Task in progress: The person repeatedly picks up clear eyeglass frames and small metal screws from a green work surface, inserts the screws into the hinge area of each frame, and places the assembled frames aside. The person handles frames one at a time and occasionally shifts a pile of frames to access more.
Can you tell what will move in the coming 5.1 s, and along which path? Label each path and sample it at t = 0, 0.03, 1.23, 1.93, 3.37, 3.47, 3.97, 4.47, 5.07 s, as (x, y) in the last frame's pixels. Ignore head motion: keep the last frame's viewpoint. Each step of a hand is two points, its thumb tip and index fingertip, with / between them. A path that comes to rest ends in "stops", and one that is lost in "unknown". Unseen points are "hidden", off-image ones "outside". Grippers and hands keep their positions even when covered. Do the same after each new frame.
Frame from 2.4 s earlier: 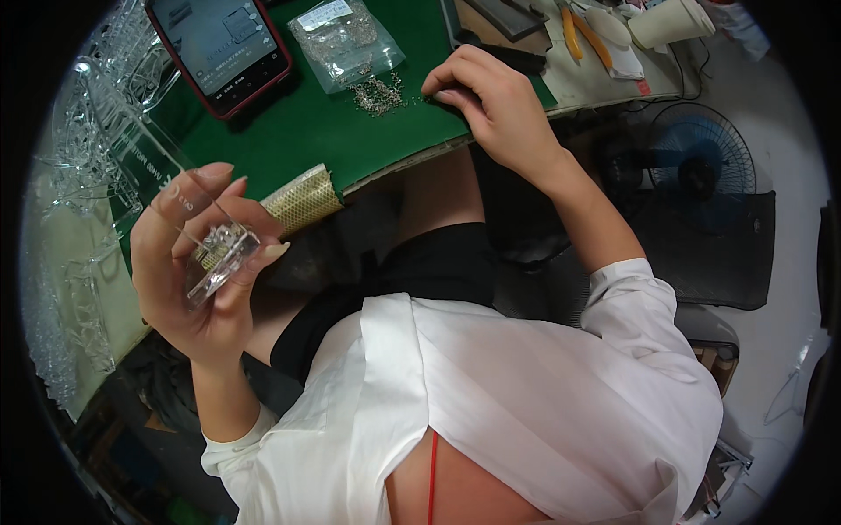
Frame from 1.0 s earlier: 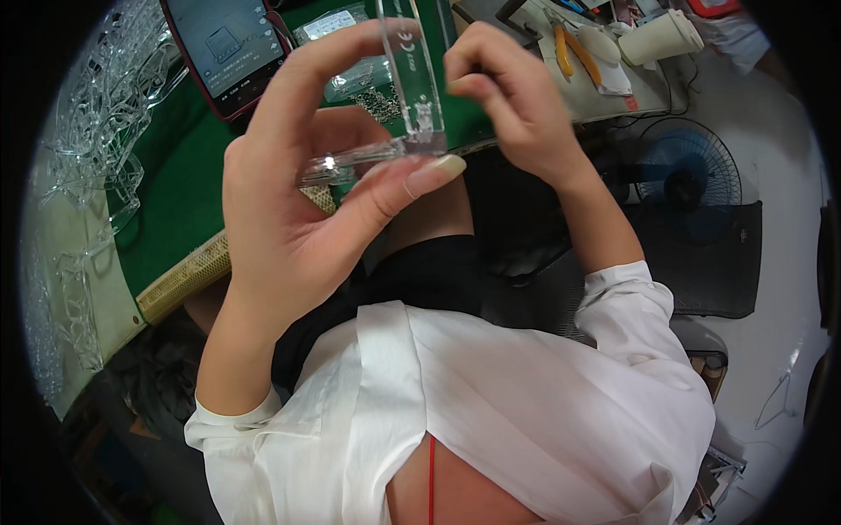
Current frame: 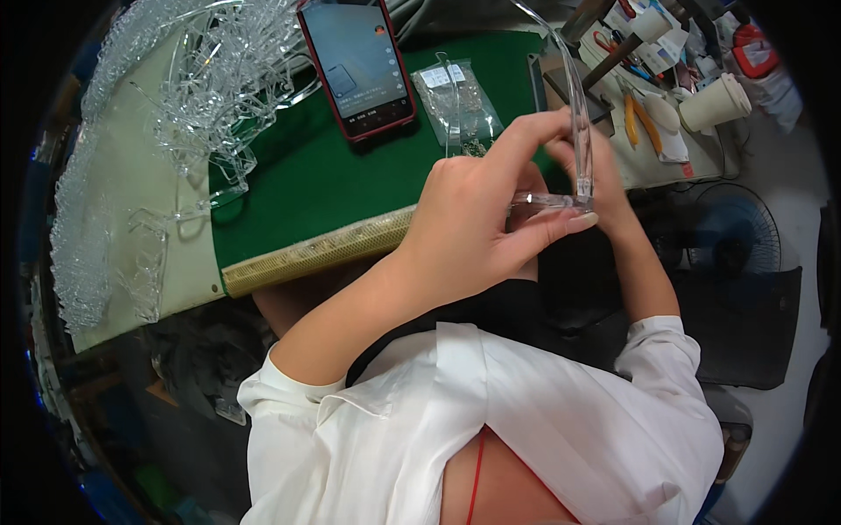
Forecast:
clear eyeglass frame: (552, 197) (556, 200) (561, 217) (557, 214) (561, 171) (570, 139) (638, 34) (640, 28) (546, 80)
left hand: (565, 223)/(566, 126) (567, 223)/(565, 126) (561, 232)/(559, 127) (567, 237)/(559, 129) (571, 186)/(561, 83) (580, 160)/(567, 71) (624, 65)/(625, 62) (638, 60)/(637, 58) (566, 82)/(590, 13)
right hand: (552, 151)/(554, 146) (565, 144)/(566, 141) (580, 181)/(596, 169) (580, 184)/(595, 171) (594, 163)/(596, 138) (594, 147)/(579, 120) (681, 45)/(660, 35) unknown

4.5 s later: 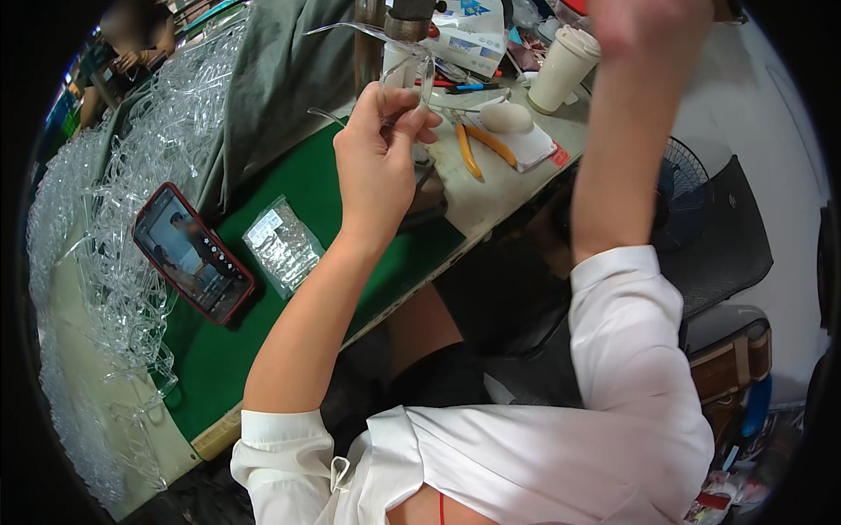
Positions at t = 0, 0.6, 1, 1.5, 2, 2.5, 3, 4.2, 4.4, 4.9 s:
clear eyeglass frame: (405, 68) (286, 246) (202, 443) (212, 440) (223, 434) (232, 437) (239, 436) (312, 359) (347, 344) (361, 342)
left hand: (416, 107)/(416, 104) (304, 233)/(277, 156) (143, 406)/(123, 379) (209, 456)/(175, 363) (193, 458)/(173, 349) (212, 459)/(183, 348) (231, 460)/(180, 338) (331, 375)/(274, 276) (362, 351)/(310, 268) (373, 348)/(320, 271)

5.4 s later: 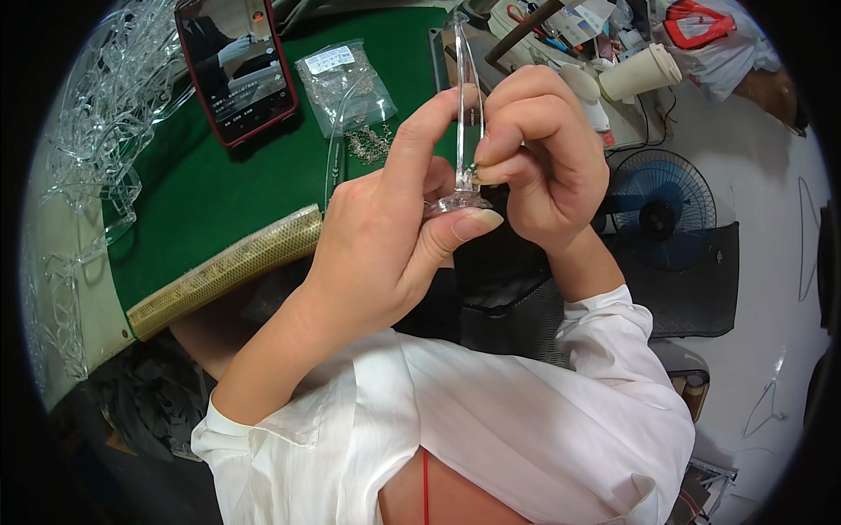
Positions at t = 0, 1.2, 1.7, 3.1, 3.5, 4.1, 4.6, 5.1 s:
clear eyeglass frame: (459, 196) (454, 187) (444, 180) (443, 145) (518, 59) (553, 7) (552, 5) (383, 61)
left hand: (482, 209)/(449, 100) (489, 205)/(452, 92) (477, 200)/(447, 93) (475, 154)/(440, 54) (501, 76)/(490, 53) (555, 39)/(526, 38) (553, 35)/(531, 40) (433, 99)/(422, 86)
right hand: (467, 155)/(487, 142) (472, 152)/(481, 143) (486, 158)/(475, 134) (522, 144)/(488, 97) (566, 41)/(529, 32) (598, 2)/outside unknown

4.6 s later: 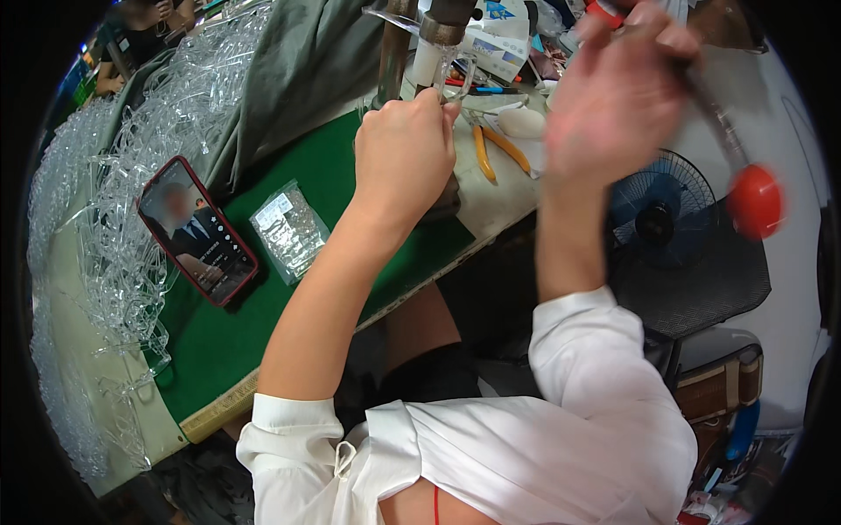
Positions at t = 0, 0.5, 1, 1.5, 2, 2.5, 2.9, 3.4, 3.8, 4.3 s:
clear eyeglass frame: (444, 66) (296, 219) (139, 444) hidden hidden hidden hidden hidden hidden hidden
clear eyeglass frame: (142, 381) (142, 381) (142, 381) (148, 373) (97, 418) (226, 474) (238, 448) (228, 436) (322, 367) (347, 351)
left hand: (448, 106)/(432, 119) (328, 257)/(327, 236) (137, 468)/(141, 451) (147, 371)/(137, 364) (79, 411)/(75, 386) (256, 499)/(202, 405) (277, 460)/(201, 366) (255, 441)/(183, 347) (365, 376)/(300, 276) (378, 361)/(324, 273)
right hand: (689, 35)/(689, 9) (480, 96)/(504, 61) (430, 171)/(428, 155) (375, 273)/(350, 260) (380, 260)/(374, 253) (355, 257)/(358, 244) (362, 263)/(361, 254) (356, 260)/(354, 253) (344, 325)/(350, 297) (346, 335)/(345, 312)

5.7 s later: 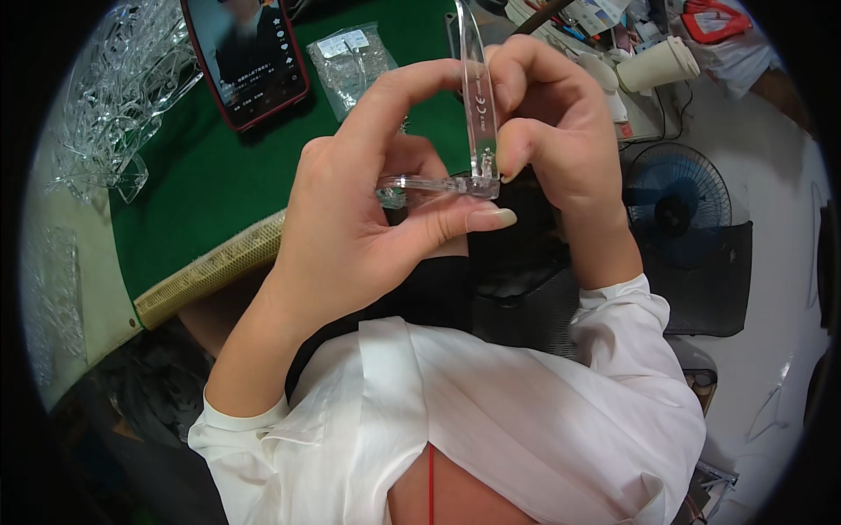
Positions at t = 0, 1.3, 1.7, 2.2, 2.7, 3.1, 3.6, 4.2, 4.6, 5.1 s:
clear eyeglass frame: (449, 184) (512, 80) outside outside (454, 25) (191, 286) (196, 300) (497, 188) stops
left hand: (478, 217)/(459, 76) (523, 106)/(506, 15) (561, 27)/(558, 20) (571, 12)/(570, 8) (526, 25)/outside (101, 212)/(69, 163) (119, 289)/(150, 155) (523, 210)/(479, 81) (525, 203)/(491, 81) (520, 202)/(487, 79)
right hand: (488, 130)/(489, 109) (554, 89)/(526, 63) (616, 4)/outside unknown

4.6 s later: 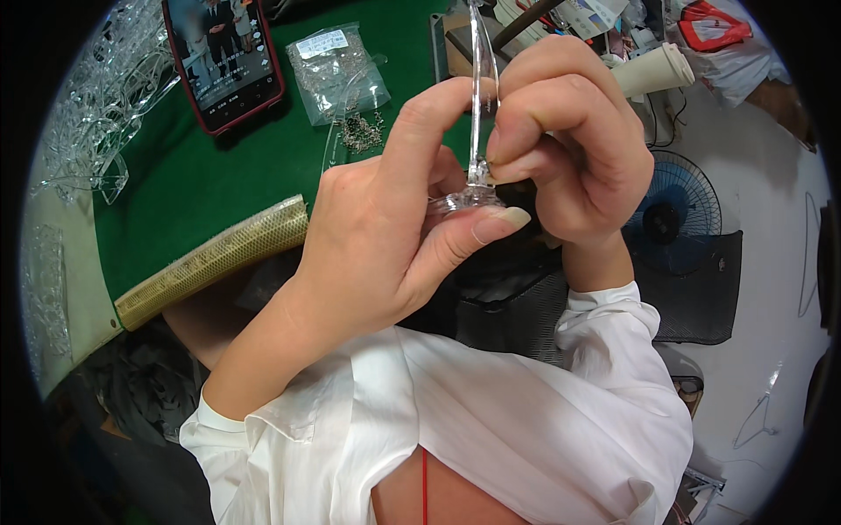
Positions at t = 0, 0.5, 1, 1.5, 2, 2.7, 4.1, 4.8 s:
clear eyeglass frame: (469, 196) (468, 193) (465, 187) (464, 176) (465, 170) (469, 171) (557, 34) outside
left hand: (493, 214)/(461, 83) (489, 212)/(456, 81) (497, 211)/(460, 80) (515, 200)/(461, 72) (514, 203)/(451, 67) (511, 197)/(452, 65) (532, 72)/(512, 59) (567, 30)/(544, 30)
right hand: (486, 155)/(502, 131) (488, 153)/(504, 134) (491, 140)/(501, 127) (494, 149)/(507, 128) (485, 143)/(502, 119) (485, 146)/(503, 115) (591, 22)/(564, 14) unknown

